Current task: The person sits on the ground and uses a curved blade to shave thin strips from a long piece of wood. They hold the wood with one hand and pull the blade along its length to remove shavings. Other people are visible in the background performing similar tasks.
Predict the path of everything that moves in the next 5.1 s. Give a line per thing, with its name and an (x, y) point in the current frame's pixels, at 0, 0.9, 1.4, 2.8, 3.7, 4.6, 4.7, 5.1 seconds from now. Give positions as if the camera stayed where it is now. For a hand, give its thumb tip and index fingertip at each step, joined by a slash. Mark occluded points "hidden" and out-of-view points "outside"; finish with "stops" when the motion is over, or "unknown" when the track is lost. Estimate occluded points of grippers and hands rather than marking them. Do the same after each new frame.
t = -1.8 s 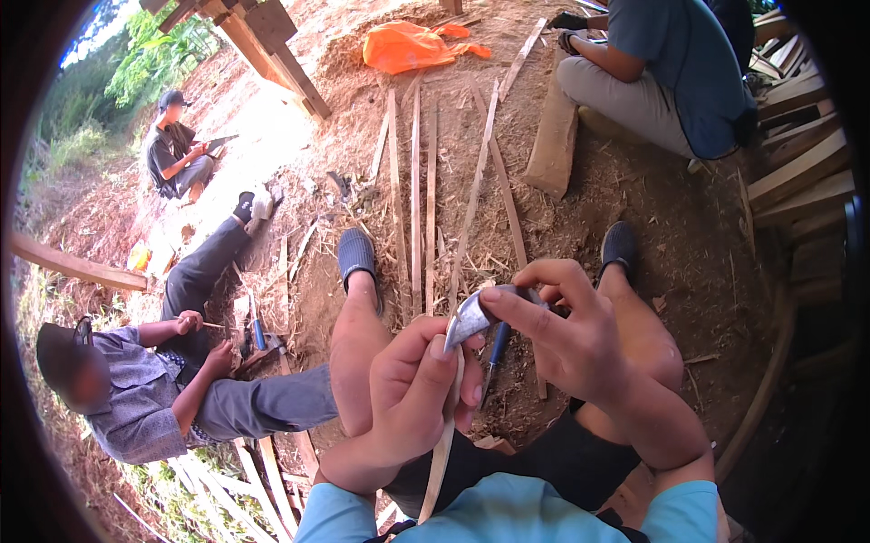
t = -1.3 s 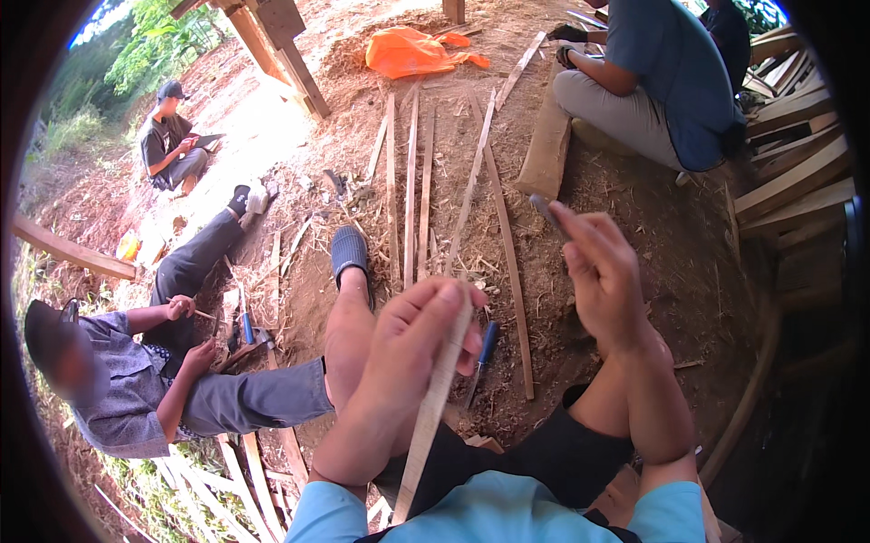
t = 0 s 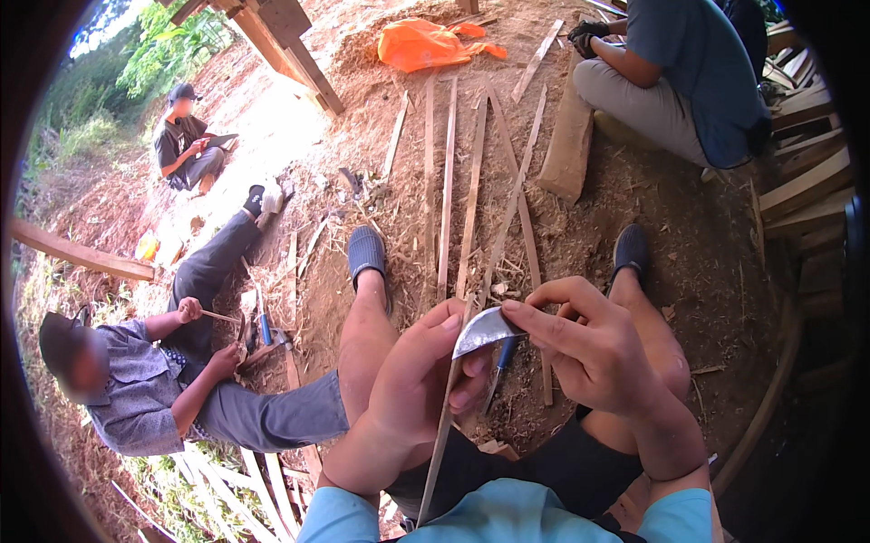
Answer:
long pointed wooden strip: (444, 421) (436, 442) (419, 447) (392, 441) (450, 445) (470, 449) (476, 445) (487, 436)
curved-blade carving knife: (495, 324) (484, 291) (483, 312) (467, 316) (562, 270) (616, 238) (619, 234) (633, 229)
left hand: (446, 312)/(470, 326) (436, 313)/(450, 316) (434, 309)/(444, 312) (397, 312)/(410, 316) (525, 306)/(520, 307) (562, 323)/(547, 311) (562, 325)/(548, 310) (579, 320)/(563, 302)
right hand: (541, 335)/(512, 306) (534, 323)/(501, 281) (510, 334)/(481, 293) (499, 330)/(474, 297) (583, 275)/(581, 241) (599, 260)/(598, 239) (597, 263)/(594, 244) (607, 257)/(605, 238)

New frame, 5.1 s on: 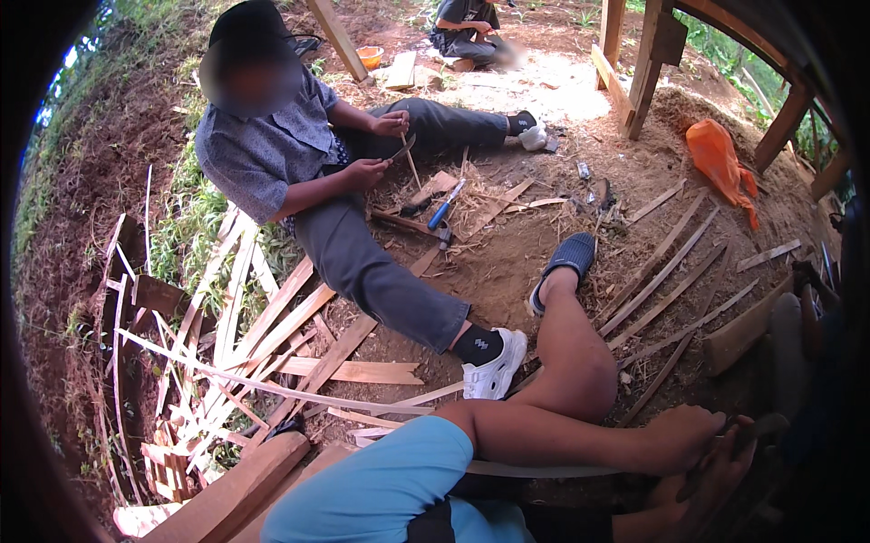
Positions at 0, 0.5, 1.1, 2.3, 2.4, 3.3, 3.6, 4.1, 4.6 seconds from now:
long pointed wooden strip: (571, 471) (585, 474) (579, 466) (616, 447) (620, 446) (580, 435) (592, 441) (609, 456) (610, 462)
curved-blade carving knife: (754, 429) (762, 440) (754, 439) (700, 378) (703, 376) (693, 402) (709, 453) (709, 438) (716, 429)
left hand: (704, 450)/(707, 431) (722, 444)/(718, 434) (720, 435)/(714, 426) (692, 377)/(687, 379) (694, 377)/(688, 379) (692, 370)/(683, 386) (714, 392)/(697, 409) (734, 413)/(725, 420) (734, 416)/(730, 414)
right hand: (732, 430)/(739, 419) (747, 434)/(751, 424) (730, 435)/(736, 420) (694, 411)/(717, 374) (699, 410)/(722, 372) (698, 429)/(715, 398) (730, 447)/(743, 419) (725, 428)/(734, 410) (733, 429)/(740, 408)

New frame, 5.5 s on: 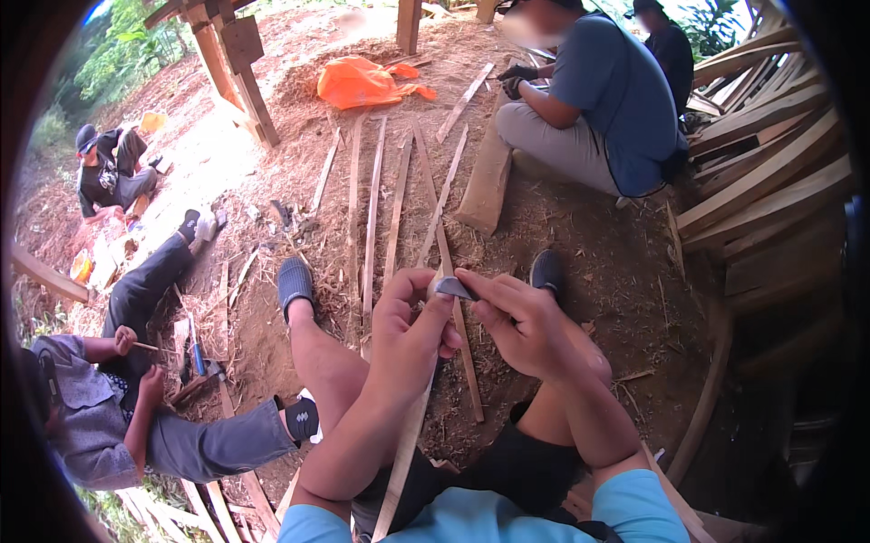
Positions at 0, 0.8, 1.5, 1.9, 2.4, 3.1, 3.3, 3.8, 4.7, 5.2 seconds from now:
long pointed wooden strip: (415, 414) (380, 433) (370, 439) (374, 440) (385, 442) (369, 440) (373, 443) (391, 435) (358, 423) (384, 430)
curved-blade carving knife: (457, 288) (450, 283) (439, 316) (468, 291) (453, 308) (447, 310) (455, 316) (503, 292) (428, 312) (425, 300)
left hand: (446, 287)/(446, 284) (399, 301)/(399, 293) (409, 323)/(419, 327) (431, 307)/(435, 309) (432, 341)/(423, 335) (395, 315)/(392, 314) (400, 311)/(400, 310) (410, 297)/(437, 311) (361, 316)/(376, 309) (395, 326)/(396, 318)
right hand: (480, 305)/(465, 273) (468, 296)/(458, 265) (453, 331)/(443, 300) (472, 330)/(466, 297) (459, 315)/(461, 283) (458, 321)/(454, 294) (465, 321)/(463, 293) (512, 290)/(512, 268) (453, 329)/(434, 301) (469, 319)/(438, 282)

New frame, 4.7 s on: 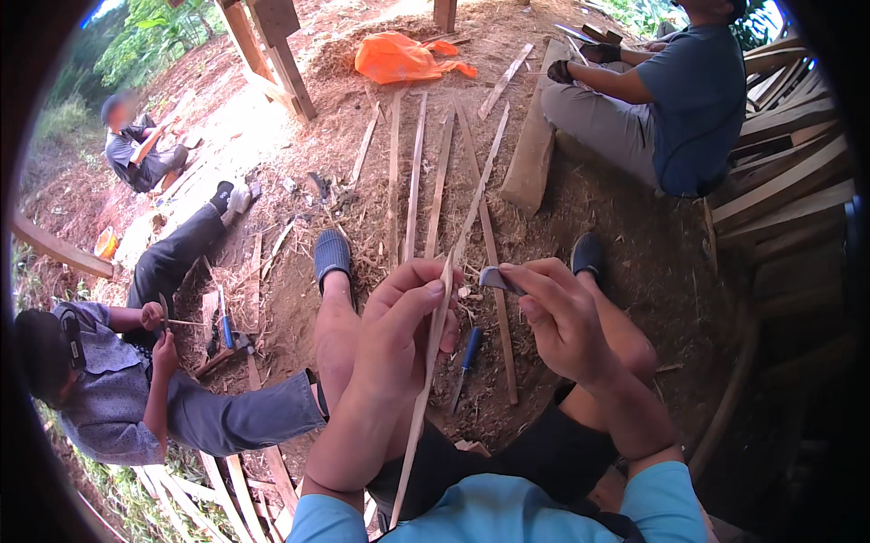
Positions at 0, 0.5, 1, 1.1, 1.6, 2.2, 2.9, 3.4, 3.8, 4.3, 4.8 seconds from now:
long pointed wooden strip: (423, 396) (450, 404) (418, 417) (408, 417) (427, 422) (431, 407) (452, 398) (485, 448) (453, 397) (456, 388) (421, 408)
curved-blade carving knife: (499, 280) (493, 268) (543, 238) (488, 266) (462, 285) (496, 254) (476, 288) (514, 217) (485, 270) (496, 288) (474, 304)
left hand: (434, 280)/(449, 274) (469, 291)/(467, 285) (467, 294)/(466, 294) (450, 290)/(453, 291) (445, 293)/(459, 285) (437, 283)/(466, 283) (444, 291)/(457, 276) (517, 334)/(524, 324) (456, 278)/(463, 268) (476, 283)/(470, 265) (437, 316)/(432, 295)
right hand: (522, 299)/(507, 268) (535, 290)/(511, 249) (550, 261)/(542, 225) (521, 289)/(505, 255) (509, 310)/(482, 270) (526, 283)/(514, 246) (517, 307)/(492, 269) (524, 258)/(518, 217) (508, 299)/(497, 257) (525, 308)/(513, 272) (508, 317)/(494, 284)

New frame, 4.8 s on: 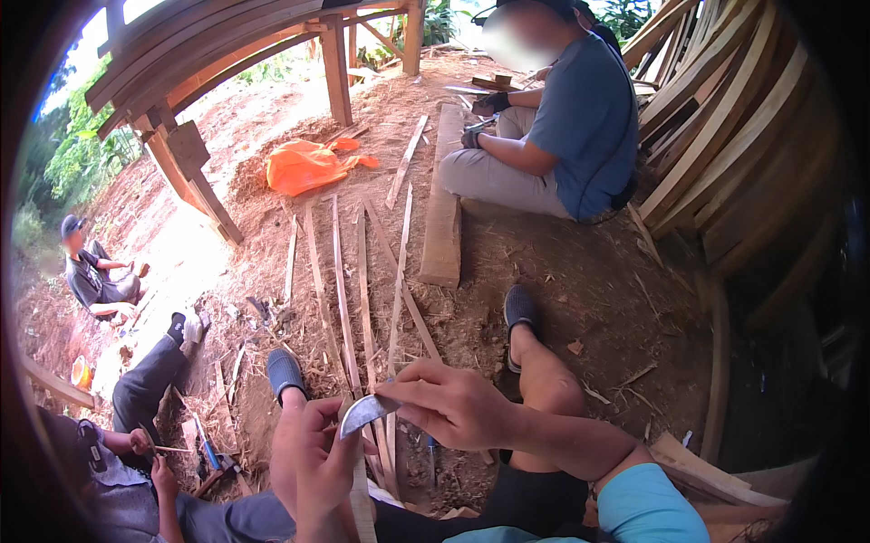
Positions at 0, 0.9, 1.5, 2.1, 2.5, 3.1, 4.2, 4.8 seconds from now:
curved-blade carving knife: (371, 409) (366, 404) (379, 403) (382, 405) (389, 406) (388, 400) (401, 393) (386, 400)
left hand: (351, 422)/(345, 405) (360, 425)/(357, 411) (366, 422)/(367, 410) (375, 426)/(369, 412) (377, 428)/(366, 413) (377, 429)/(365, 411) (371, 420)/(387, 417) (347, 417)/(362, 408)
right hand: (405, 412)/(383, 390) (395, 410)/(380, 386) (408, 408)/(393, 386) (411, 401)/(397, 386) (412, 419)/(393, 383) (410, 411)/(394, 377) (429, 399)/(407, 382) (417, 403)/(398, 384)

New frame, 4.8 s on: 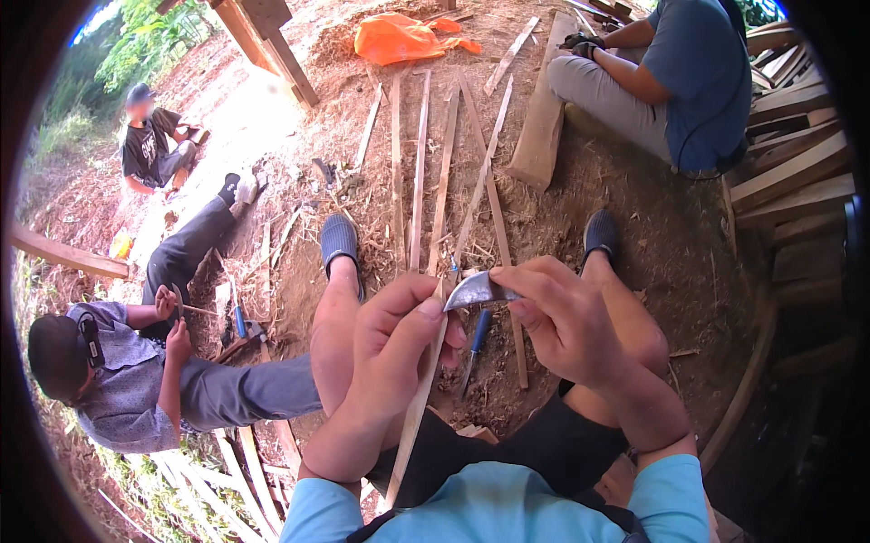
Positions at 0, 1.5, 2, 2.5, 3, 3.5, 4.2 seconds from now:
long pointed wooden strip: (419, 402) (473, 403) (425, 428) (418, 411) (416, 407) (417, 404) (433, 470)
curved-blade carving knife: (480, 289) (551, 282) (489, 315) (509, 262) (470, 306) (464, 300) (585, 168)
left hand: (431, 302)/(451, 293) (520, 349)/(512, 296) (481, 351)/(487, 336) (445, 319)/(465, 326) (425, 304)/(447, 307) (418, 305)/(439, 315) (467, 357)/(473, 372)
right hand: (515, 302)/(502, 273) (549, 307)/(537, 265) (491, 331)/(486, 294) (519, 289)/(515, 245) (509, 318)/(489, 291) (503, 314)/(483, 287) (608, 203)/(605, 163)

